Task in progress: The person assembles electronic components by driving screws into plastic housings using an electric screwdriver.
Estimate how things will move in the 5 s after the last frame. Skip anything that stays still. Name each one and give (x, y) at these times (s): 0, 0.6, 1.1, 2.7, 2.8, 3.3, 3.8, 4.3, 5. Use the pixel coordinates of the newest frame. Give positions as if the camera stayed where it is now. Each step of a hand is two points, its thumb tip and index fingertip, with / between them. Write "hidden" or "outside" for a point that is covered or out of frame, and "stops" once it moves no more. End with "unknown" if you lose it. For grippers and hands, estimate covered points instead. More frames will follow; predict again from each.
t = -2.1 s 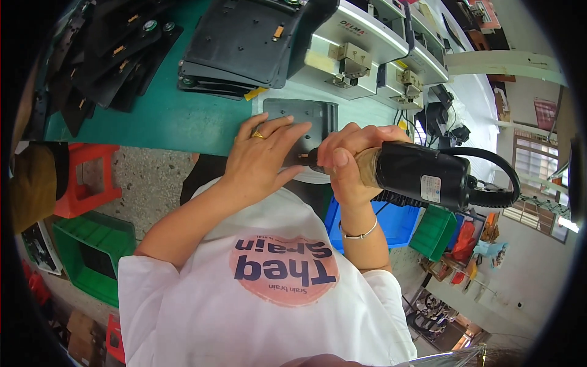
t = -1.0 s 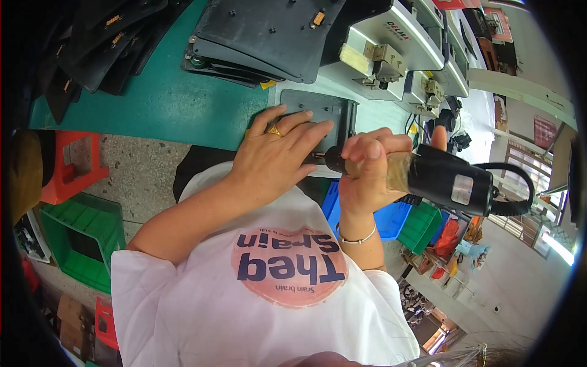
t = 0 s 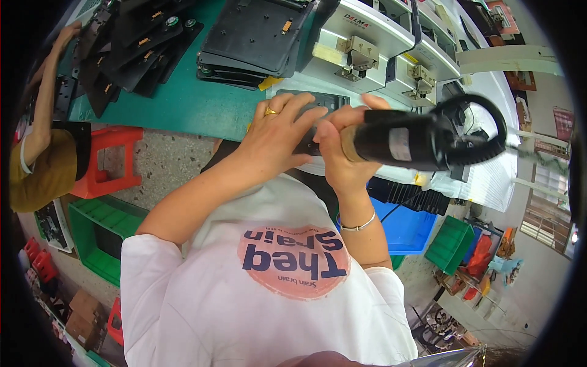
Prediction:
black electric screwdriver: (385, 139) (374, 118) (426, 135) (434, 147) (433, 144) (435, 142) (454, 148) (467, 88) (448, 34)
black plastic housing panel: (312, 122) (304, 119) (313, 121) outside (262, 6) (265, 23) stops
black plastic housing panel: hidden hidden hidden hidden hidden outside outside outside (274, 155)
left hand: (305, 156)/(323, 111) (300, 157)/(313, 110) (301, 156)/(314, 113) outside outside outside outside unknown
right hand: (319, 122)/(359, 98) (306, 124)/(342, 91) (380, 115)/(427, 91) (410, 124)/(435, 120) (410, 122)/(435, 118) (409, 122)/(434, 117) (442, 130)/(467, 118) (424, 49)/(469, 45) (387, 13)/(425, 2)

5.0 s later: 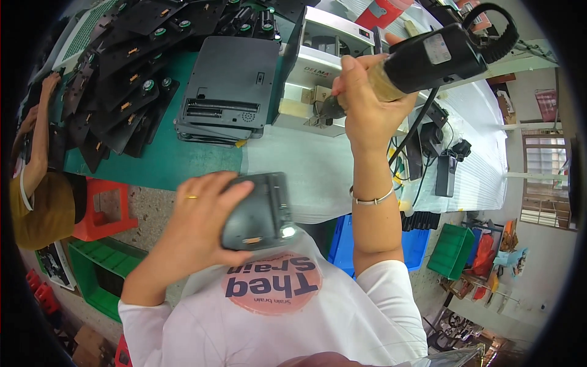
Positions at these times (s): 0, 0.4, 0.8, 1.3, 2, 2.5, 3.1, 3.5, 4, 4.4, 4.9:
black electric screwdriver: (408, 70) (421, 122) (411, 181) (403, 179) (391, 185) (417, 168) (427, 125) (396, 56) (412, 182) (404, 196) (394, 205)
black plastic housing panel: (254, 211) (285, 174) (280, 169) stops
left hand: (241, 254)/(248, 186) (277, 207)/(287, 160) (297, 220)/(313, 199) (300, 215)/(316, 197) (300, 207)/(316, 195) stops
right hand: (344, 61)/(383, 38) (363, 105)/(405, 77) (375, 167)/(413, 141) (362, 165)/(401, 138) (343, 164)/(391, 147) (382, 148)/(426, 129) (377, 93)/(427, 81) (329, 64)/(351, 40) (366, 172)/(404, 132) (358, 182)/(396, 154) (337, 189)/(392, 158)

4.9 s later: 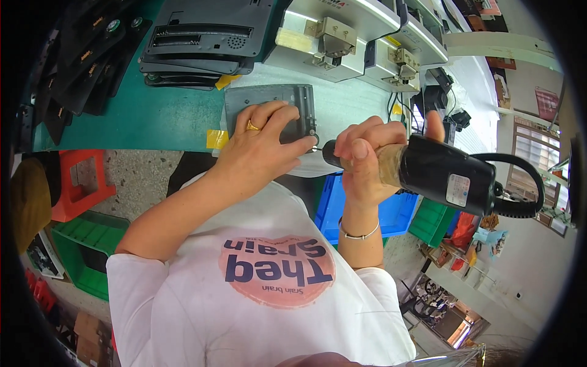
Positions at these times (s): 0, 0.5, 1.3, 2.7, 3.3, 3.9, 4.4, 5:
black electric screwdriver: (417, 169) (412, 184) (489, 129) (466, 136) (401, 151) (392, 150) (367, 138) (371, 160)
left hand: (291, 164)/(310, 144) (293, 163)/(312, 144) (285, 166)/(303, 147) (250, 170)/(259, 136) (254, 168)/(272, 154) (252, 164)/(268, 154) (267, 156)/(264, 147) (270, 160)/(268, 151)
right hand: (348, 142)/(417, 113) (362, 140)/(418, 146) (471, 87)/(499, 101) (447, 115)/(481, 93) (340, 136)/(391, 98) (314, 139)/(371, 99) (282, 132)/(341, 74) (297, 141)/(353, 116)

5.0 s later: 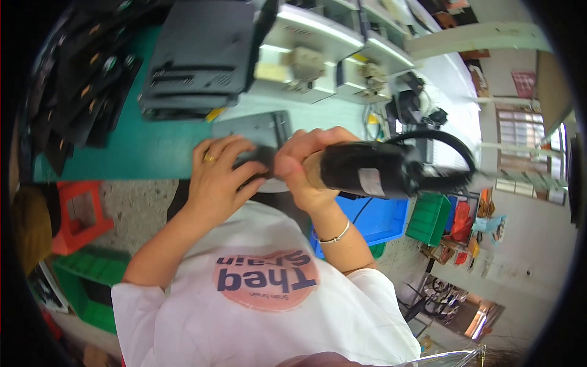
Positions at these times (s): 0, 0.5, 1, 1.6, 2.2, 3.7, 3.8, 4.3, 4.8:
black electric screwdriver: (347, 169) (457, 122) (450, 110) (446, 81) (367, 176) (340, 178) (339, 179) (342, 169) (343, 145)
black plastic housing panel: (251, 144) (264, 141) (265, 141) (263, 145) (261, 145) hidden hidden (260, 141) (261, 142)
left hand: (260, 181)/(258, 173) (262, 180)/(264, 174) (261, 180)/(263, 173) (259, 186)/(262, 167) (260, 186)/(265, 150) unknown
right hand: (281, 161)/(325, 133) (437, 92)/(467, 98) (428, 81)/(457, 82) (417, 62)/(442, 58) (310, 166)/(359, 131) (274, 163)/(342, 126) (274, 166)/(342, 130) (278, 150)/(325, 133) (275, 148)/(327, 98)

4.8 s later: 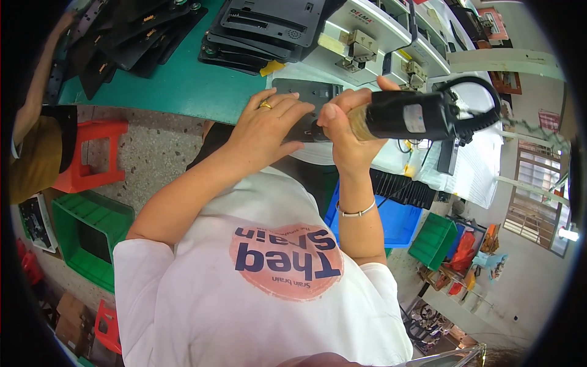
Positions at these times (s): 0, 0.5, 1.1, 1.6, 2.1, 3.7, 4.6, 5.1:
black electric screwdriver: (387, 117) (375, 124) (439, 138) (428, 143) (423, 141) (455, 77) (453, 57) (448, 51)
black plastic housing panel: (305, 108) (304, 109) (303, 115) (292, 26) (284, 2) (278, 9) stops
black plastic housing panel: hidden hidden outside outside outside (188, 59) (299, 123) (295, 114)
left hand: (296, 144)/(310, 110) (296, 146)/(309, 112) (293, 149)/(308, 98) (272, 101)/(263, 4) (304, 34)/outside (193, 121)/(174, 18) (286, 156)/(315, 119) (286, 151)/(307, 119)
right hand: (326, 107)/(379, 74) (306, 118)/(345, 93) (437, 129)/(448, 117) (417, 138)/(437, 121) (409, 133)/(433, 120) (419, 50)/(451, 39) (412, 44)/(437, 22) (413, 30)/(434, 19)

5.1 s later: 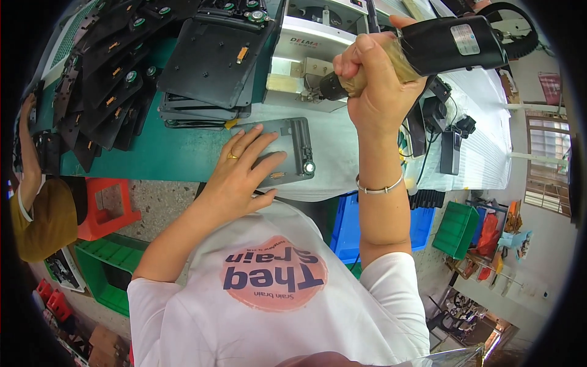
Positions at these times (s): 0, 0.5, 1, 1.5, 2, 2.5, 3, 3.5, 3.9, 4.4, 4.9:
black electric screwdriver: (415, 54) (404, 147) (398, 147) (397, 146) (378, 163) (384, 153) (431, 105) (411, 61) (420, 118) (402, 177) (390, 184)
left hand: (269, 192)/(281, 159) (290, 195)/(307, 176) (290, 190)/(306, 174) stops
right hand: (362, 40)/(389, 16) (355, 141)/(389, 103) (352, 139)/(380, 105) (357, 137)/(387, 106) (304, 161)/(350, 124) (325, 145)/(368, 115) (381, 68)/(436, 53) (341, 50)/(377, 13) (369, 103)/(403, 65) (355, 166)/(394, 139) (328, 167)/(372, 140)

